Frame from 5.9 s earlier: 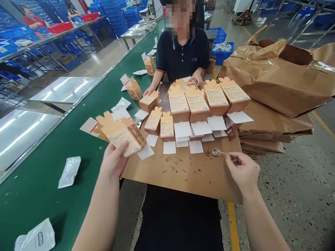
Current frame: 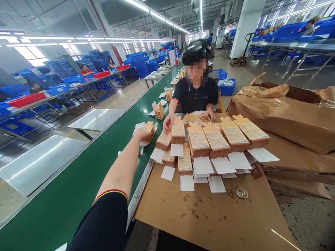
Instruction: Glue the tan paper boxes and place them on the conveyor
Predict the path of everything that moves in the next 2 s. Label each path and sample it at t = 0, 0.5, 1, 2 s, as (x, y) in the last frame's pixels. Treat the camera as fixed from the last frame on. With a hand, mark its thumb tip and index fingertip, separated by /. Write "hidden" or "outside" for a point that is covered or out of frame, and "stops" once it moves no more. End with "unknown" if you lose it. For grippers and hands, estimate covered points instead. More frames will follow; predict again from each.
cotton swab: hidden (265, 206) (248, 200) (187, 208)
tan paper box: (147, 131) (118, 184) (136, 186) (165, 189)
left hand: (153, 129)/(147, 126) (120, 187)/(122, 171) unknown

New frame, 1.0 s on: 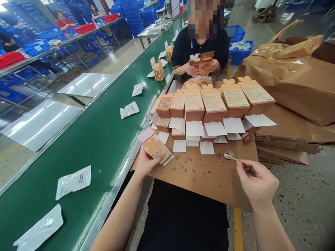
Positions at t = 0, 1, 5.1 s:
cotton swab: (232, 158) (176, 163) hidden
tan paper box: (129, 145) (158, 150) (118, 120)
right hand: (234, 161)/(232, 164) (181, 164)/(178, 171) unknown

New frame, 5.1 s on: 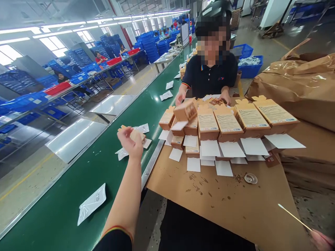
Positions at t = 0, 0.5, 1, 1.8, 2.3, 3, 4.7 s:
cotton swab: hidden hidden (281, 205) (196, 186) (187, 184) (196, 191) (208, 209)
tan paper box: (138, 137) (138, 134) (119, 140) (163, 164) (166, 166) hidden (132, 210)
left hand: (137, 132)/(127, 129) (138, 130)/(121, 130) (130, 150)/(120, 134) (171, 168)/(163, 161) (173, 172)/(162, 162) unknown

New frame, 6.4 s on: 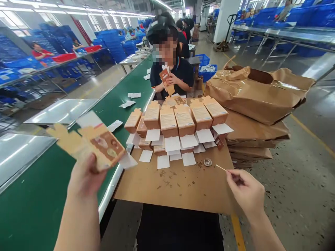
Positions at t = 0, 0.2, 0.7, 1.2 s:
cotton swab: (221, 168) (213, 165) (190, 173) (157, 192)
tan paper box: (98, 144) (128, 176) (143, 172) (142, 172)
left hand: (105, 157)/(107, 144) (130, 176)/(128, 167) (147, 179)/(143, 170) (149, 179)/(143, 168)
right hand: (228, 171)/(226, 176) (217, 166)/(217, 171) (194, 176)/(194, 179) (162, 190)/(160, 198)

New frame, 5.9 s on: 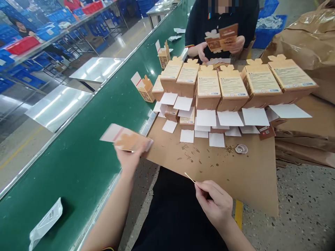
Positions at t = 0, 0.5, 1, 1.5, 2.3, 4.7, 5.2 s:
cotton swab: (190, 178) (189, 173) (222, 168) (261, 162) (177, 156) hidden (255, 153)
tan paper box: (129, 140) (119, 126) (157, 65) stops
tan paper box: (172, 74) (172, 74) (172, 74) (166, 99) (158, 137) (134, 114) (134, 114)
tan paper box: hidden hidden hidden hidden hidden (158, 70) (100, 85)
left hand: (146, 142)/(128, 137) (132, 132)/(113, 127) (111, 99)/(104, 94) unknown

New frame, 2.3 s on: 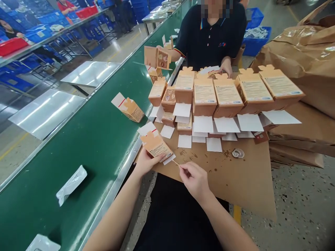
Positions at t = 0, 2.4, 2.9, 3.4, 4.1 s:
cotton swab: (176, 163) hidden (253, 158) (195, 165) (185, 170)
tan paper box: (156, 144) (132, 123) stops
tan paper box: hidden (156, 77) (97, 96) (156, 143) hidden
left hand: (166, 154)/(160, 146) (146, 66)/(140, 67) (109, 111)/(111, 88) (162, 151)/(156, 142) unknown

